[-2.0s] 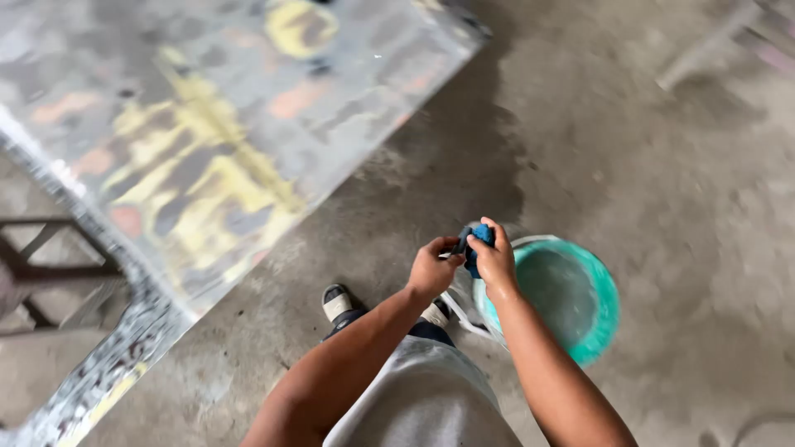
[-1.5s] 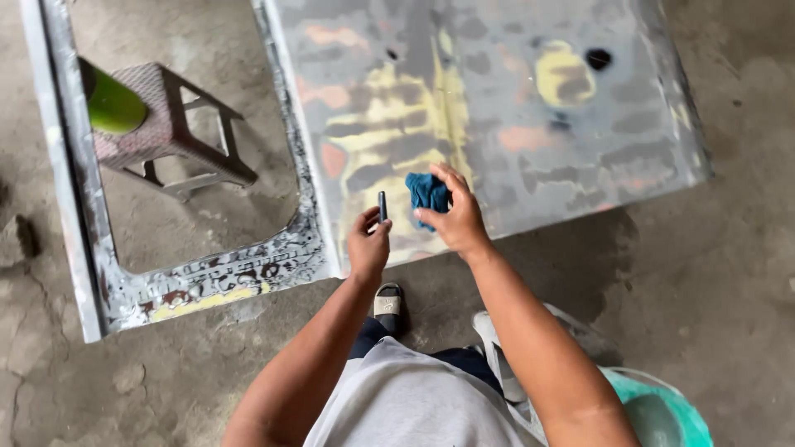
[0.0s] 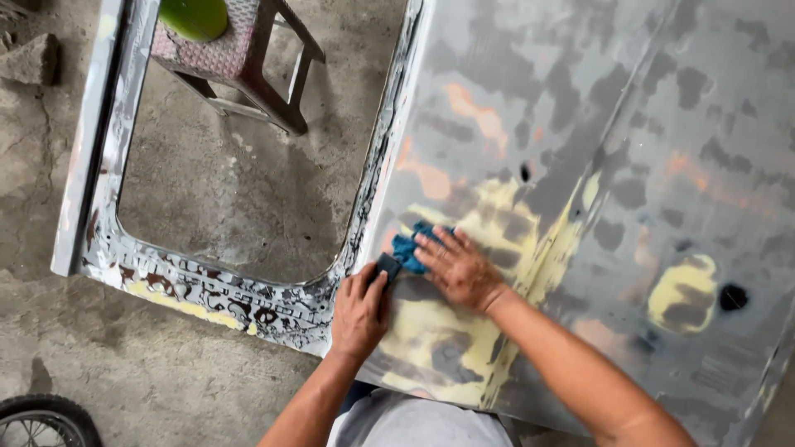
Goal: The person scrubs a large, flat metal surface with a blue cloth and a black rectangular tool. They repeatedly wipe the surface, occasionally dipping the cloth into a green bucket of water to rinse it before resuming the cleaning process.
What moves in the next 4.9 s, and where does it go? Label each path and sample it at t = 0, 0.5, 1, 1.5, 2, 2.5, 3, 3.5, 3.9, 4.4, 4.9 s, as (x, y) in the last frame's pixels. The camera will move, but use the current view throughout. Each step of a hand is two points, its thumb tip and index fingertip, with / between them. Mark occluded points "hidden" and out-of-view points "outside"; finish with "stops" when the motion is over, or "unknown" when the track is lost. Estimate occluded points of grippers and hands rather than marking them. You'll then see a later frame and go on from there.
blue cloth: (416, 246) (422, 167) (478, 133) (451, 115) (588, 122) stops
black rectangular sanding block: (385, 269) (412, 230) (441, 144) (447, 194) (457, 69) (484, 112) (520, 161) (503, 127) (517, 144) (481, 63) (443, 66)
left hand: (385, 295)/(383, 272) (400, 258)/(407, 232) (435, 168)/(447, 138) (420, 228)/(439, 198) (444, 106)/(454, 74) (453, 143)/(473, 116) (485, 172)/(504, 144) (470, 147)/(495, 129) (483, 164)/(508, 146) (464, 94)/(473, 63) (447, 109)/(457, 78)
right hand: (428, 275)/(417, 251) (420, 194)/(401, 171) (481, 150)/(488, 117) (437, 145)/(423, 126) (536, 140)/(575, 109) (536, 141)/(575, 111) stops

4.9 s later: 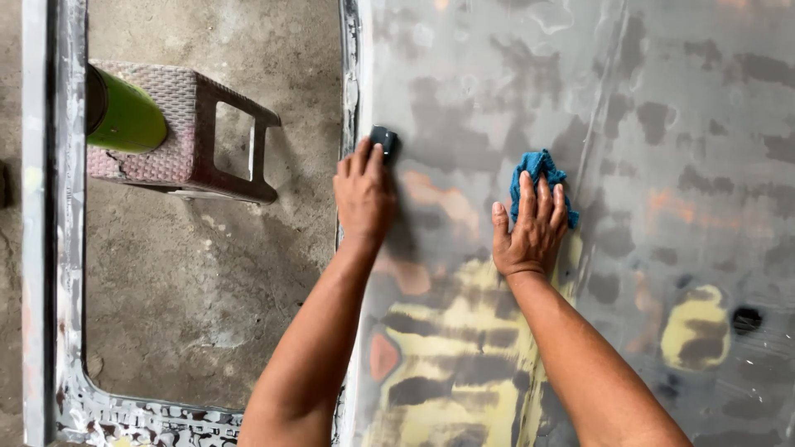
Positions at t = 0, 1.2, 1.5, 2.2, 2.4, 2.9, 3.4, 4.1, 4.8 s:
blue cloth: (539, 180) (540, 178) (540, 177) (543, 180) (541, 176) (542, 177) (540, 180) (541, 179) (417, 274)
black rectangular sanding block: (383, 143) (450, 193) (499, 197) (396, 137) (488, 218) (477, 175) (401, 195) (436, 254) (391, 321)
left hand: (397, 185)/(400, 152) (427, 224)/(443, 197) (473, 219)/(484, 189) (403, 173)/(402, 144) (462, 243)/(482, 221) (447, 201)/(466, 176) (398, 231)/(410, 203) (407, 287)/(424, 256) (377, 357)/(382, 326)
right hand: (496, 207)/(525, 175) (494, 204)/(525, 173) (497, 202)/(527, 171) (498, 204)/(527, 172) (498, 202)/(527, 171) (497, 203)/(524, 171) (497, 204)/(528, 172) (496, 204)/(528, 172) (421, 311)/(401, 290)

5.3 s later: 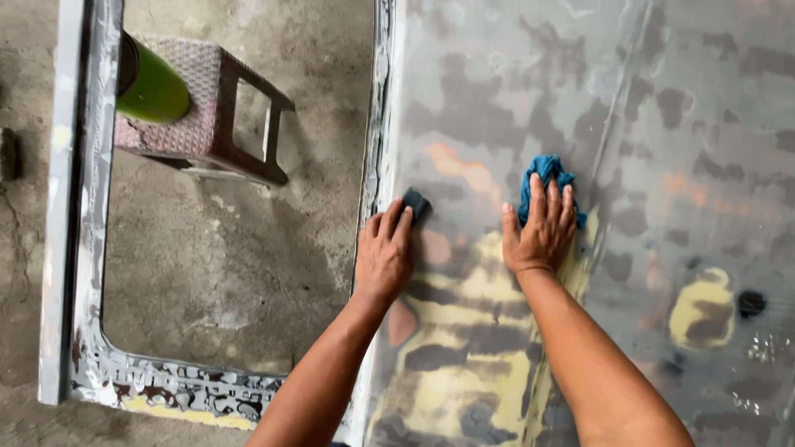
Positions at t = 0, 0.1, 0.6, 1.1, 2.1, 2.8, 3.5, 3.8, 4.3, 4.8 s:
blue cloth: (548, 184) (547, 188) (544, 184) (539, 183) (544, 180) (542, 183) (538, 184) (524, 154) (412, 260) (551, 208)
black rectangular sanding block: (414, 206) (421, 253) (448, 217) (472, 263) (487, 233) (408, 154) (436, 275) (419, 235) (401, 303) (402, 222)
left hand: (398, 243)/(405, 207) (399, 289)/(412, 253) (422, 247)/(437, 217) (432, 266)/(456, 242) (458, 258)/(478, 237) (393, 185)/(399, 154) (405, 302)/(427, 277) (398, 269)/(409, 238) (385, 336)/(393, 307) (397, 250)/(397, 223)
right hand: (503, 209)/(534, 178) (503, 207)/(534, 174) (502, 206)/(533, 174) (497, 206)/(528, 174) (499, 204)/(527, 174) (498, 205)/(527, 176) (495, 207)/(527, 177) (484, 183)/(507, 148) (410, 293)/(396, 271) (520, 228)/(546, 201)

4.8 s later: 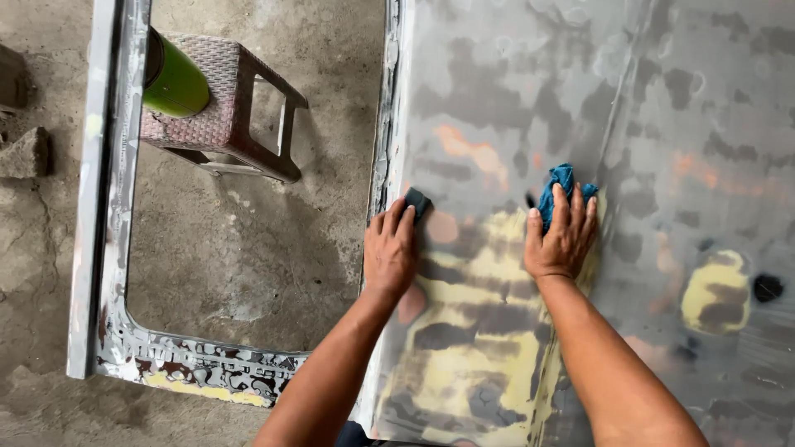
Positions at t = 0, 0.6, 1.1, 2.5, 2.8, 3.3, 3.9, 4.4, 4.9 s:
blue cloth: (563, 191) (557, 190) (558, 192) (548, 195) (534, 197) (479, 180) (625, 192) stops
black rectangular sanding block: (415, 205) (482, 262) (485, 252) (502, 249) (499, 213) (450, 232) (494, 120) (564, 104) (580, 216)
left hand: (410, 232)/(409, 206) (447, 268)/(470, 251) (452, 261)/(475, 243) (470, 271)/(490, 250) (481, 244)/(493, 218) (431, 261)/(443, 235) (489, 148)/(492, 122) (545, 131)/(551, 104) (552, 235)/(572, 219)
right hand: (532, 213)/(557, 185) (526, 213)/(554, 184) (526, 215)/(554, 185) (517, 214)/(543, 187) (520, 231)/(524, 203) (471, 217)/(468, 189) (597, 215)/(617, 189) stops

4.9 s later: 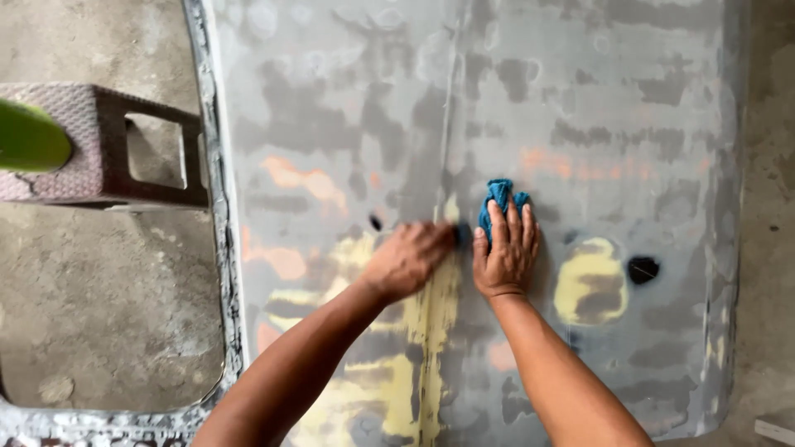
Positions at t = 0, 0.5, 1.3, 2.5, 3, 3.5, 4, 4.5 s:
blue cloth: (501, 202) (505, 210) (304, 294) (330, 309) (343, 353) (368, 290) (291, 342) (322, 429)
black rectangular sanding block: (458, 235) (369, 274) (302, 360) (293, 406) (282, 402) (265, 396) (285, 418) (272, 426)
left hand: (433, 258)/(450, 240) (339, 306)/(360, 279) (297, 397)/(296, 367) (287, 436)/(287, 411) (290, 425)/(275, 409) (271, 408)/(258, 389) (287, 435)/(278, 415) (269, 438)/(276, 422)
right hand: (479, 231)/(493, 201) (482, 236)/(499, 206) (315, 328)/(296, 307) (335, 337)/(324, 310) (367, 375)/(344, 363) (371, 316)/(360, 292) (300, 371)/(284, 346) outside/(326, 438)

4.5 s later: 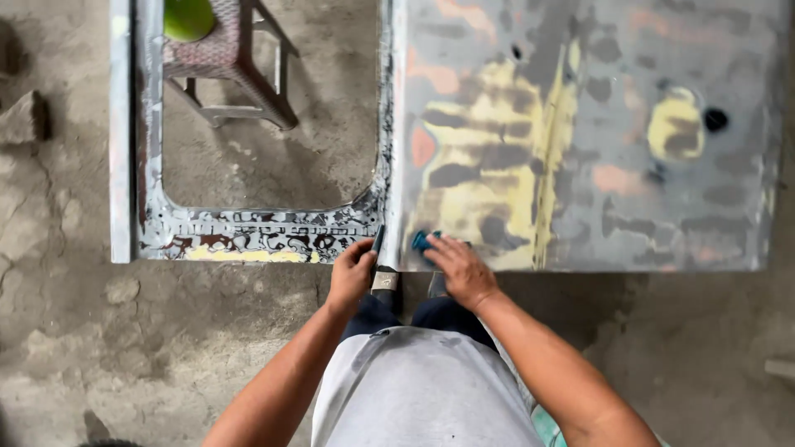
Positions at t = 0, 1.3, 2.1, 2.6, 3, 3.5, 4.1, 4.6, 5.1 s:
blue cloth: (425, 242) outside outside outside outside outside (619, 446) outside outside
black rectangular sanding block: (376, 243) outside outside outside outside outside outside outside outside
left hand: (374, 252)/(379, 243) outside outside outside outside outside outside outside outside
right hand: (451, 266)/(428, 251) outside outside outside outside/(562, 444) outside (616, 446)/(621, 442) outside outside

